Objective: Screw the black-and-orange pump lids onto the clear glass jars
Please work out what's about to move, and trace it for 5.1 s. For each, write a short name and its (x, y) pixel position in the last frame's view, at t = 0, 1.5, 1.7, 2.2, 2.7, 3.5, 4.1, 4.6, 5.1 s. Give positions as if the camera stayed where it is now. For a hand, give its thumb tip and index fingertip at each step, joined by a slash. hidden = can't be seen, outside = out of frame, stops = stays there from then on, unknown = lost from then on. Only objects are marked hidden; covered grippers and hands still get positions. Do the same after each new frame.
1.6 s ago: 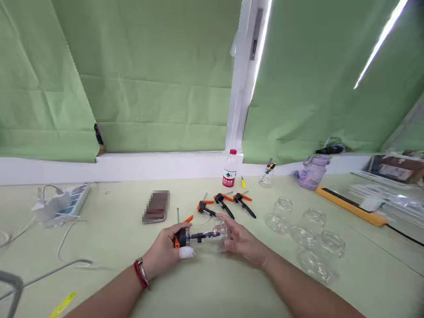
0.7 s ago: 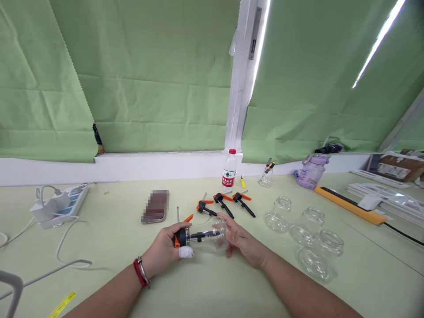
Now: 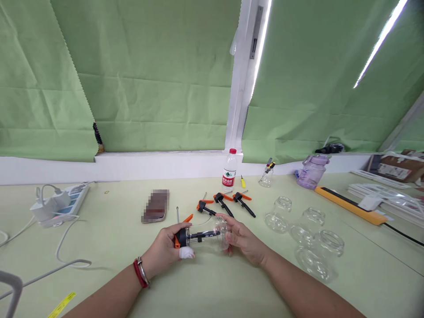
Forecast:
black-and-orange pump lid: (183, 237) (182, 238) (183, 238) (183, 238) (183, 229) (187, 218) (184, 200) (183, 186) (183, 186)
clear glass jar: (211, 235) (210, 234) (210, 235) (211, 236) (208, 238) (190, 239) (185, 218) (183, 202) (183, 202)
black-and-orange pump lid: (202, 207) (202, 207) (202, 207) (202, 207) (202, 207) (202, 207) (202, 207) (202, 207) (204, 216)
left hand: (196, 252)/(194, 227) (195, 253)/(192, 229) (194, 253)/(192, 228) (196, 254)/(193, 227) (190, 239)/(184, 209) (190, 238)/(175, 207) (187, 235)/(195, 216) (189, 244)/(194, 228) (188, 240)/(190, 215)
right hand: (225, 232)/(217, 215) (223, 228)/(216, 217) (222, 226)/(215, 220) (223, 225)/(214, 221) (221, 226)/(209, 231) (204, 263)/(200, 232) (212, 246)/(205, 230) (219, 232)/(215, 221) (220, 234)/(218, 238)

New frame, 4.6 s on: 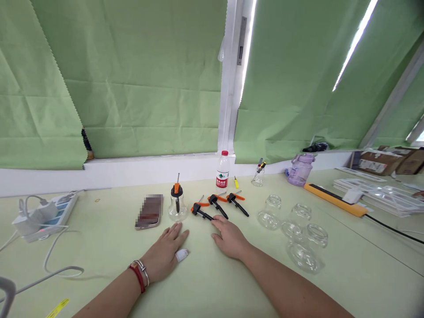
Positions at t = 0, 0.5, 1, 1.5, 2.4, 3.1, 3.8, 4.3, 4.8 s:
black-and-orange pump lid: (197, 209) (198, 219) (192, 253) (191, 253) (191, 254) (179, 230) (171, 221) (183, 234) (185, 239)
clear glass jar: (270, 213) (270, 213) (270, 213) (270, 213) (245, 205) (230, 202) (223, 219) (214, 231) (214, 235)
left hand: (185, 248)/(189, 231) (184, 244)/(185, 219) (190, 269)/(197, 237) (194, 264)/(199, 244) (196, 269)/(197, 244) (183, 238)/(185, 221) (173, 228)/(173, 210) (188, 242)/(188, 226) (191, 249)/(188, 234)
right hand: (214, 234)/(210, 223) (216, 236)/(213, 240) (223, 221)/(223, 219) (258, 201)/(284, 193) (239, 214)/(252, 204) (236, 213)/(239, 197) (234, 233)/(229, 207) (226, 249)/(219, 217) (226, 255)/(217, 219)

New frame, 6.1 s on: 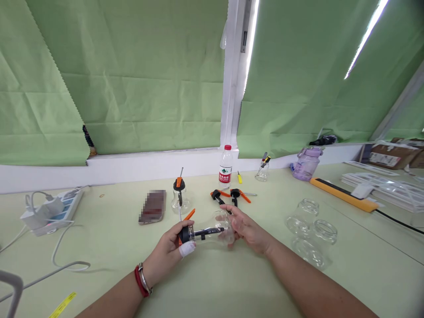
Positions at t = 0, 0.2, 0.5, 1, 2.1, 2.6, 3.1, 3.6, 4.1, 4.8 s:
right hand: (230, 219)/(221, 207) (229, 227)/(220, 207) (227, 221)/(216, 219) (228, 224)/(220, 206) (227, 227)/(220, 205) (227, 220)/(216, 219) (227, 232)/(220, 204) (228, 223)/(216, 214) (227, 234)/(219, 204) (227, 221)/(216, 211)

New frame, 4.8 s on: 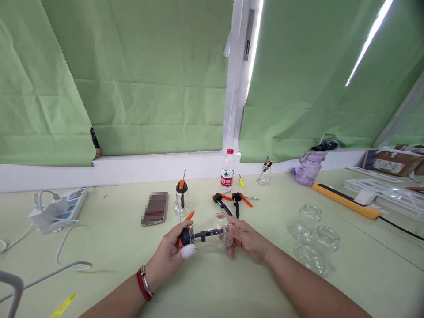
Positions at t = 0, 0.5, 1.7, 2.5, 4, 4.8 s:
right hand: (229, 224)/(218, 214) (228, 233)/(221, 208) (228, 239)/(221, 208) (230, 221)/(216, 222) (230, 234)/(221, 208) (226, 232)/(219, 212)

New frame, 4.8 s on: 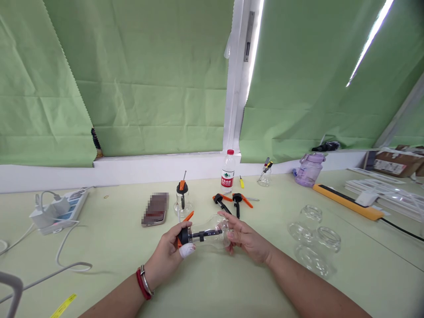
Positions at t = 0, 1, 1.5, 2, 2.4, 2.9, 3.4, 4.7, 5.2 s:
black-and-orange pump lid: (184, 235) (202, 220) (211, 200) (204, 186) stops
clear glass jar: (213, 233) (214, 239) (211, 220) (204, 203) stops
black-and-orange pump lid: (218, 199) (218, 199) (218, 199) (218, 199) (218, 199) (218, 199) (222, 200) (187, 242) (176, 228)
clear glass jar: (319, 251) (319, 251) (319, 251) (319, 251) (319, 251) (319, 251) (319, 251) hidden (235, 221)
left hand: (195, 244)/(194, 225) (201, 260)/(187, 216) (196, 267)/(203, 226) (195, 265)/(206, 230) (194, 262)/(206, 231) (193, 263)/(207, 233) (194, 263)/(205, 230) (198, 252)/(198, 234) (187, 229)/(184, 220)
right hand: (227, 232)/(220, 213) (212, 254)/(214, 229) (208, 227)/(214, 211) (204, 209)/(213, 196) (220, 246)/(216, 222) (228, 215)/(228, 205) (234, 218)/(230, 212) unknown

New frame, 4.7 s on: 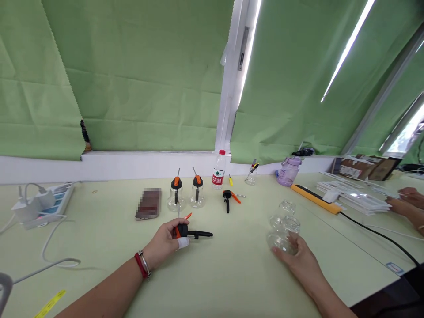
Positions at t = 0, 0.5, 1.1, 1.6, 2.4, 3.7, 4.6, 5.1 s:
black-and-orange pump lid: (183, 231) (172, 219) (169, 216) (179, 220) (183, 224) stops
clear glass jar: hidden (225, 213) (226, 207) (214, 221) (209, 224) (207, 223) (208, 224) (209, 227)
left hand: (191, 240)/(191, 225) (182, 220)/(179, 213) (177, 215)/(175, 210) (185, 225)/(183, 215) (190, 233)/(189, 218) stops

